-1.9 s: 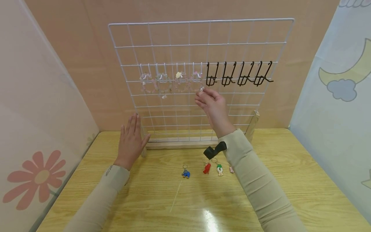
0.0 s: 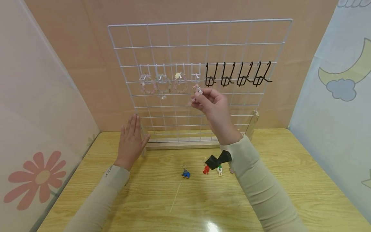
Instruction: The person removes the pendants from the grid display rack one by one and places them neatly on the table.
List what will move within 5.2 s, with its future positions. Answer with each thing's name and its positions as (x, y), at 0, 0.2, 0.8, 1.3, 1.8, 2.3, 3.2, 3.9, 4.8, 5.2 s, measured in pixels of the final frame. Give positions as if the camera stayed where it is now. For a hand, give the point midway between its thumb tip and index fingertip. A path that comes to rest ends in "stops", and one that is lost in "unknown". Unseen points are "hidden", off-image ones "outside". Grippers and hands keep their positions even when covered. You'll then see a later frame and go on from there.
lilac bead bracelet: (197, 94) (196, 103) (191, 129) (189, 144) (191, 154) (193, 159) (190, 162) stops
right hand: (197, 94) (196, 103) (192, 127) (192, 143) (193, 153) (197, 158) (198, 159) (197, 139) (192, 102) (189, 94)

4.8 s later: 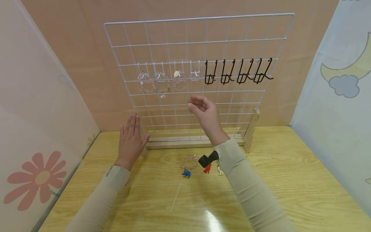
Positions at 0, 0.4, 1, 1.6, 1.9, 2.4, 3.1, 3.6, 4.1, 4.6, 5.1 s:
peach bead bracelet with pink charm: (179, 81) (179, 81) (179, 82) (178, 83) (178, 87) (175, 98) (175, 127) (172, 144) (169, 155) (171, 162) (175, 161)
right hand: (191, 100) (189, 93) (185, 89) (186, 87) (184, 84) (176, 88) (173, 118) (170, 138) (165, 151) (168, 157) (173, 157)

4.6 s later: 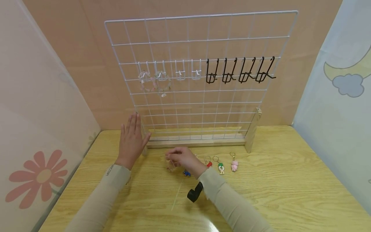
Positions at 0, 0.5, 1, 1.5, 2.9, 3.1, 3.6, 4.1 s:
right hand: (168, 156) (174, 156) (178, 153) (180, 141) (174, 88) (170, 88) (168, 86) (171, 85)

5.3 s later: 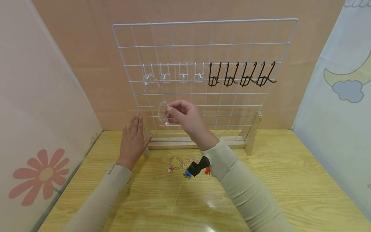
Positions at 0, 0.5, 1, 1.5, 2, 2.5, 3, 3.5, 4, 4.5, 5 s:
pale green bead bracelet: (164, 113) (165, 138) (162, 156) (162, 165) (162, 167) (156, 172) stops
right hand: (168, 109) (169, 134) (165, 152) (163, 161) (164, 165) (164, 167) (167, 154) (172, 132) (170, 108) (163, 93) (154, 90)

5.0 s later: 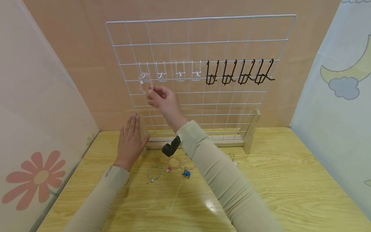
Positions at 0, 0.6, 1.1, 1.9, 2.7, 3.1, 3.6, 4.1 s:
pale pink bead bracelet: (146, 84) (147, 87) (145, 86) (160, 120) (170, 164) (169, 178) (170, 182) (170, 183)
right hand: (150, 89) (151, 89) (148, 88) (164, 116) (172, 160) (171, 174) (174, 177) (182, 168)

